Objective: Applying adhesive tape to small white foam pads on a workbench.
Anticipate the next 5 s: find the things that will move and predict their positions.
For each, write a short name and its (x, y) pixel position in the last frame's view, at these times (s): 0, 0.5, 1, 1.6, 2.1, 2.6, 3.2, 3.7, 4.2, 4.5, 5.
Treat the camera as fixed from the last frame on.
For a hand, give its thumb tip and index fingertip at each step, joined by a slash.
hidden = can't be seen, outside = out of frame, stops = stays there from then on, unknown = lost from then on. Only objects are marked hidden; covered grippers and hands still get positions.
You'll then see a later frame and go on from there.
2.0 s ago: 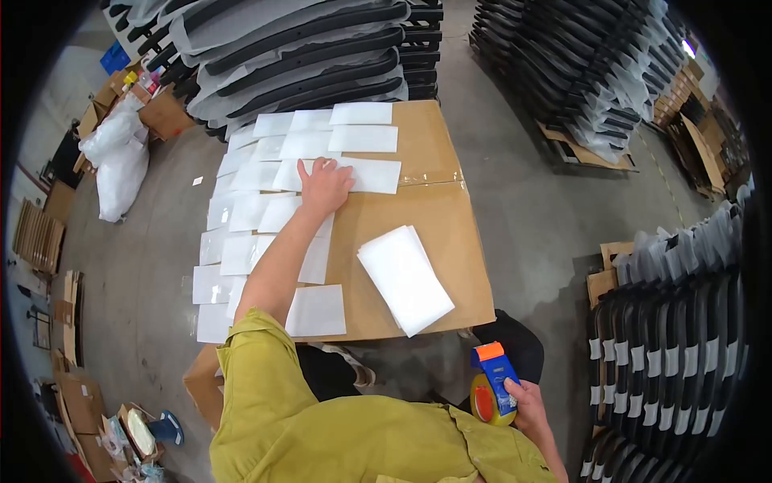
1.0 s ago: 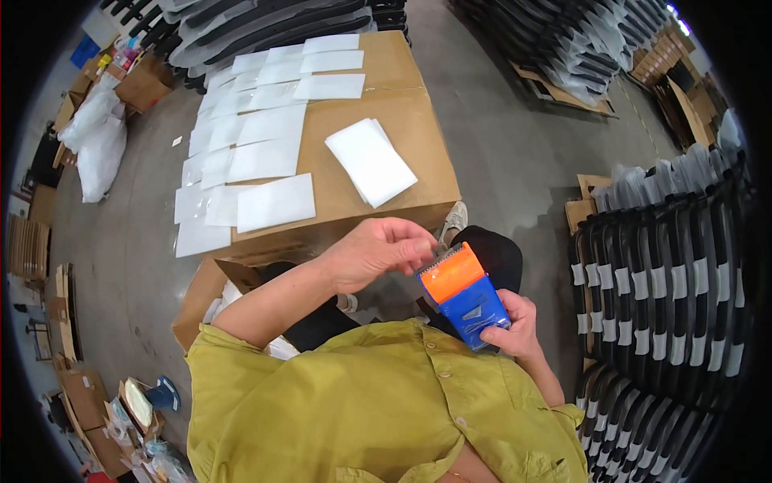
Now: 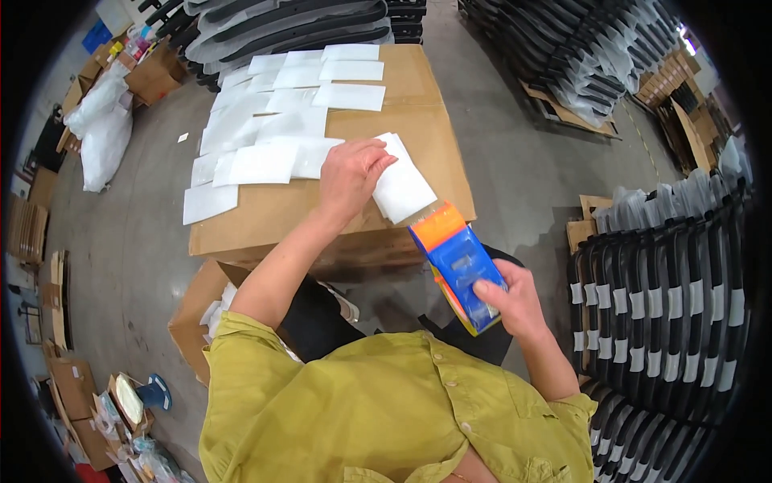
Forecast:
blue and orange tape dispenser: (458, 268) (442, 244) (443, 273) (457, 309) (556, 236) (487, 134) (544, 172) (568, 201) (593, 250) (600, 270) (579, 333)
large closed cardboard box: (338, 153) (338, 153) (338, 153) (338, 153) (338, 153) (320, 152) (379, 146) (409, 156) (420, 162) stops
white foam pad: (401, 180) (394, 178) (380, 205) (373, 184) (128, 261) (191, 213) (245, 172) (268, 159) (217, 175) (253, 81) (479, 117)
left hand: (394, 160)/(384, 160) (381, 162)/(373, 154) (384, 212)/(399, 232) (391, 203)/(403, 206) (162, 252)/(163, 234) (210, 229)/(214, 224) (265, 197)/(269, 189) (283, 185)/(287, 176) (229, 182)/(231, 181) (257, 118)/(259, 108) (449, 122)/(463, 113)
right hand: (478, 288)/(472, 283) (456, 244)/(448, 250) (461, 281)/(454, 280) (473, 323)/(468, 319) (564, 239)/(555, 234) (475, 155)/(489, 155) (434, 86)/(442, 85) (522, 145)/(529, 146) (584, 250)/(588, 252) (592, 276)/(595, 275) (569, 342)/(574, 335)

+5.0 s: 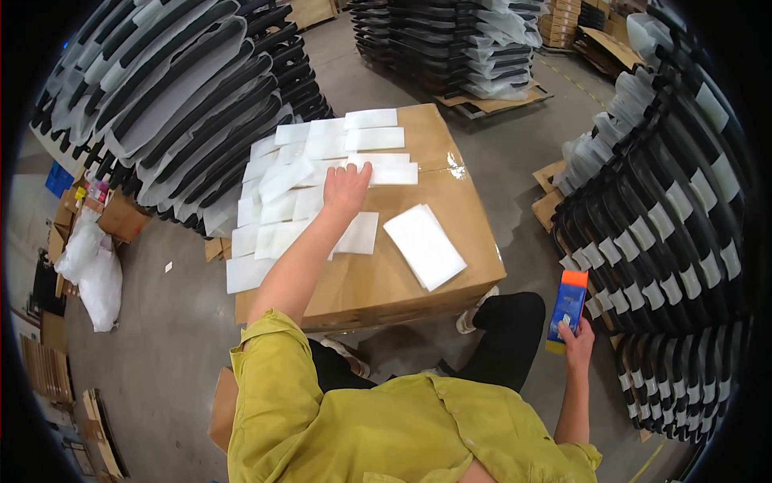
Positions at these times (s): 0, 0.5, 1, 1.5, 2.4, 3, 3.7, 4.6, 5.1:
blue and orange tape dispenser: (568, 309) (525, 188) (444, 151) stops
white foam pad: (378, 165) (389, 191) (356, 196) stops
white foam pad: (302, 238) (302, 238) (302, 238) (302, 238) (323, 239) (306, 241) (288, 237) (175, 247) (229, 311)
left hand: (356, 183)/(365, 168) (391, 205)/(372, 189) (403, 232)/(394, 216) (317, 307)/(309, 297) (313, 252)/(320, 217) (293, 245)/(293, 227) (290, 258)/(273, 237) (169, 268)/(171, 262) (226, 333)/(221, 317)
right hand: (562, 322)/(567, 313) (528, 219)/(533, 205) (455, 166)/(461, 149) (338, 217)/(335, 191) (352, 213)/(336, 210) (301, 216)/(313, 208) (287, 220)/(297, 213) (301, 254)/(293, 246) (289, 253)/(277, 239)

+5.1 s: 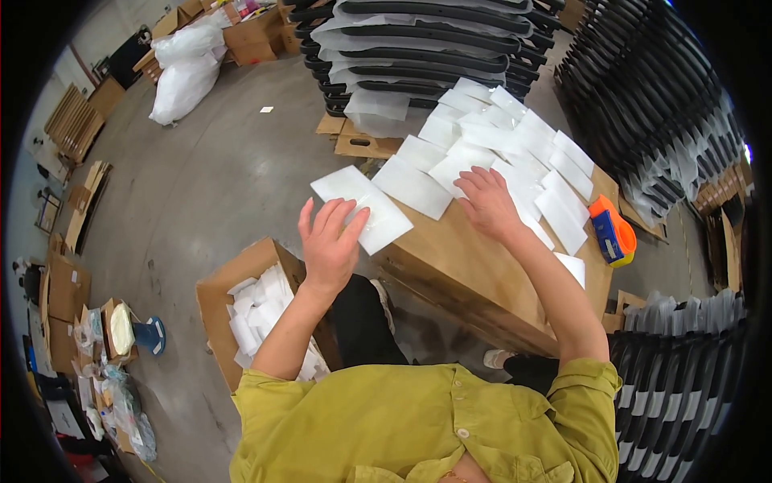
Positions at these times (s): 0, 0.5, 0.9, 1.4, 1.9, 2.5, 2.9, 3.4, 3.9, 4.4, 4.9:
white foam pad: (362, 209) (372, 210) (381, 219) stops
white foam pad: (491, 138) (491, 138) (491, 138) (482, 131) (479, 122) (502, 115) (483, 113) (485, 133) (485, 133) (489, 132) (483, 111)
left hand: (349, 230)/(363, 213) (384, 216)/(396, 203) (399, 236)/(401, 223) (398, 237)/(399, 227) (397, 240)/(399, 232) (419, 223)/(424, 210) (474, 137)/(467, 143) (473, 130)/(463, 137) (456, 121)/(463, 132) (493, 143)/(484, 127) (483, 113)/(473, 114)
right hand: (460, 205)/(459, 185) (403, 228)/(405, 234) (422, 232)/(426, 241) (498, 156)/(494, 141) (494, 139)/(493, 136) (517, 119)/(517, 115) (507, 131)/(507, 127) (524, 171)/(520, 166) (516, 180)/(515, 180) stops

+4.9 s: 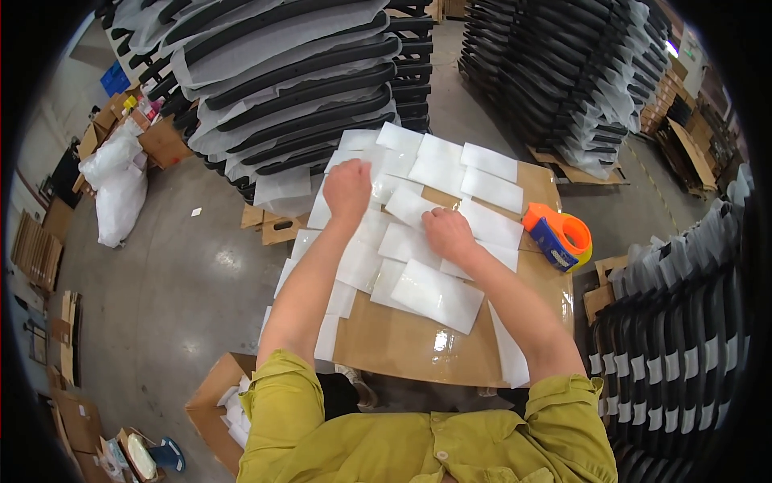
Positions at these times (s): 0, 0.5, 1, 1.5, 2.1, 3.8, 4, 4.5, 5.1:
white foam pad: (368, 169) (359, 160) (384, 186) (396, 185) (397, 183) (401, 181) (403, 180) (412, 178) (410, 184)
white foam pad: (413, 208) (410, 209) (410, 210) (403, 202) (406, 201) (407, 200) (407, 202) (434, 210) (436, 209)
left hand: (370, 169)/(361, 174) (364, 169)/(352, 168) (370, 206)/(381, 185) (366, 192)/(369, 193) (366, 195)/(369, 200) (385, 191)/(377, 194) (386, 191)/(379, 193) (392, 185)/(387, 188) (381, 190)/(382, 194)
right hand: (434, 229)/(432, 227) (433, 228)/(431, 226) (413, 230)/(426, 224) (410, 214)/(417, 214) (424, 205)/(430, 209) (417, 213)/(421, 215) (417, 203)/(427, 210) (425, 201)/(437, 210) (431, 192)/(446, 211)

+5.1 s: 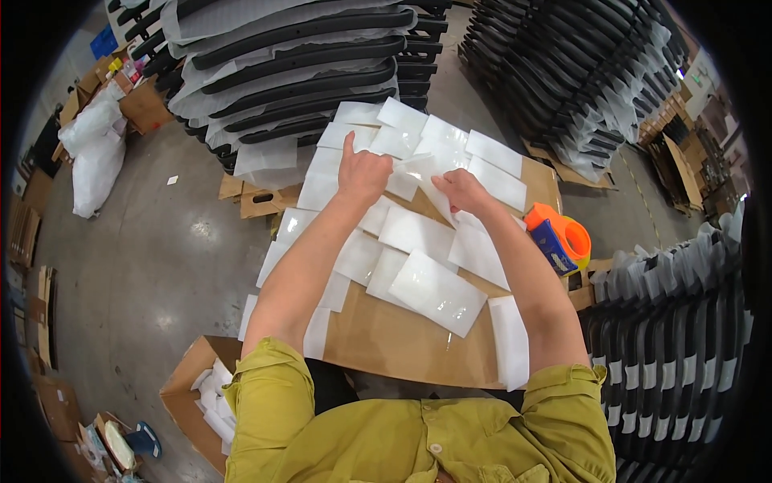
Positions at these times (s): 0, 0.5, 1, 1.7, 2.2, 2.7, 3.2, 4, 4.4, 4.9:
white foam pad: (413, 167) (405, 167) (402, 171) (376, 167) (370, 146) (362, 125) outside (542, 170) (388, 360) (378, 358)
white foam pad: (437, 196) (415, 188) (429, 205) stops
left hand: (380, 170)/(380, 175) (378, 171)/(378, 172) (380, 178)/(386, 170) (416, 225)/(418, 214) (418, 227)/(420, 214) (421, 228)/(421, 219) (422, 228)/(424, 216) (416, 205)/(425, 191) (398, 176)/(401, 179) (389, 173)/(396, 180)
right hand: (434, 178)/(446, 199) (416, 209)/(431, 211) (419, 171)/(420, 178) (420, 156)/(418, 146) (399, 104)/(394, 97) (373, 72)/(370, 66) outside (580, 215)/(571, 201) (432, 351)/(428, 345) (398, 277)/(406, 260)

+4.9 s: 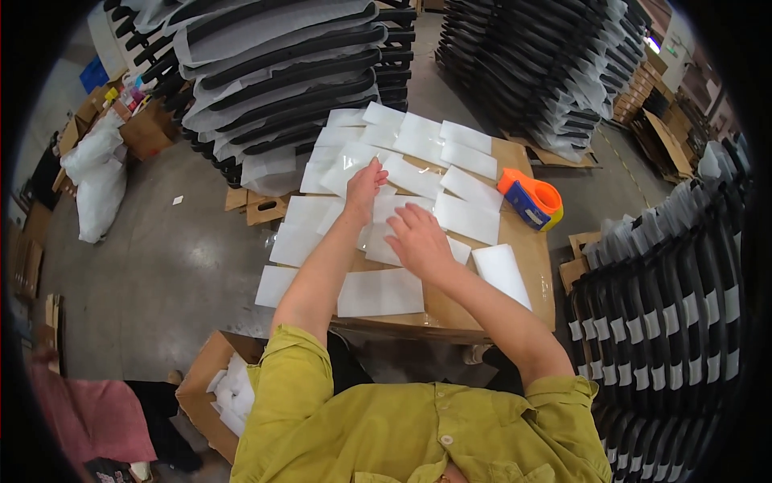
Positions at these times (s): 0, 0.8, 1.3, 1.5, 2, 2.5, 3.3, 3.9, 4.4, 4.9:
white foam pad: (468, 219) (468, 219) (504, 211) (481, 217) (438, 254) (431, 317) (299, 324) (298, 262) (302, 282) (302, 282)
left hand: (375, 158)/(382, 167) (256, 215)/(266, 212) (321, 279)/(321, 268) (418, 256)/(398, 228) (432, 256)/(430, 233) (427, 299)/(424, 282) (298, 296)/(301, 292) (298, 250)/(308, 260) (273, 285)/(275, 284) (266, 278)/(270, 280)
right hand: (389, 237)/(394, 222) (403, 210)/(407, 211) (457, 172)/(442, 174) (516, 150)/(477, 147) (505, 268)/(463, 233) (535, 277)/(540, 224) (458, 299)/(454, 296) (450, 273)/(449, 270) (559, 273)/(557, 267) (538, 294)/(532, 293)

